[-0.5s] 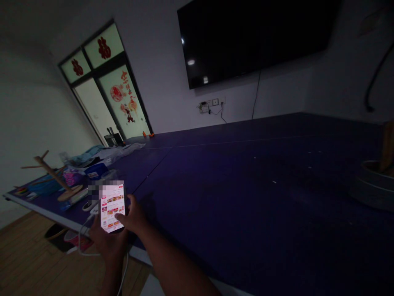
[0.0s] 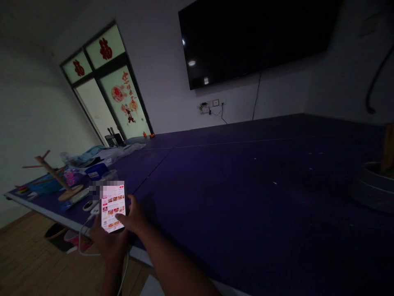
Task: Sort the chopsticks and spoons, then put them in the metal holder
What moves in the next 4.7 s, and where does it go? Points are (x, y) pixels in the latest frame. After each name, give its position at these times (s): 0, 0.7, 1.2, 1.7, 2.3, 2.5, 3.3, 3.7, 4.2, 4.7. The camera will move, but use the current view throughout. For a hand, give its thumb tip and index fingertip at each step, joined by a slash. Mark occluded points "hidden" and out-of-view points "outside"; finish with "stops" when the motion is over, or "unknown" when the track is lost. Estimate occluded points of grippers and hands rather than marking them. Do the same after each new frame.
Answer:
right hand: (114, 220)/(125, 197) (113, 219)/(125, 193) (109, 221)/(110, 202) (121, 214)/(127, 190) (123, 209)/(125, 191) (123, 209)/(125, 191) (122, 210)/(124, 192) (122, 209)/(124, 191) (122, 209)/(124, 191) (114, 227)/(125, 191)

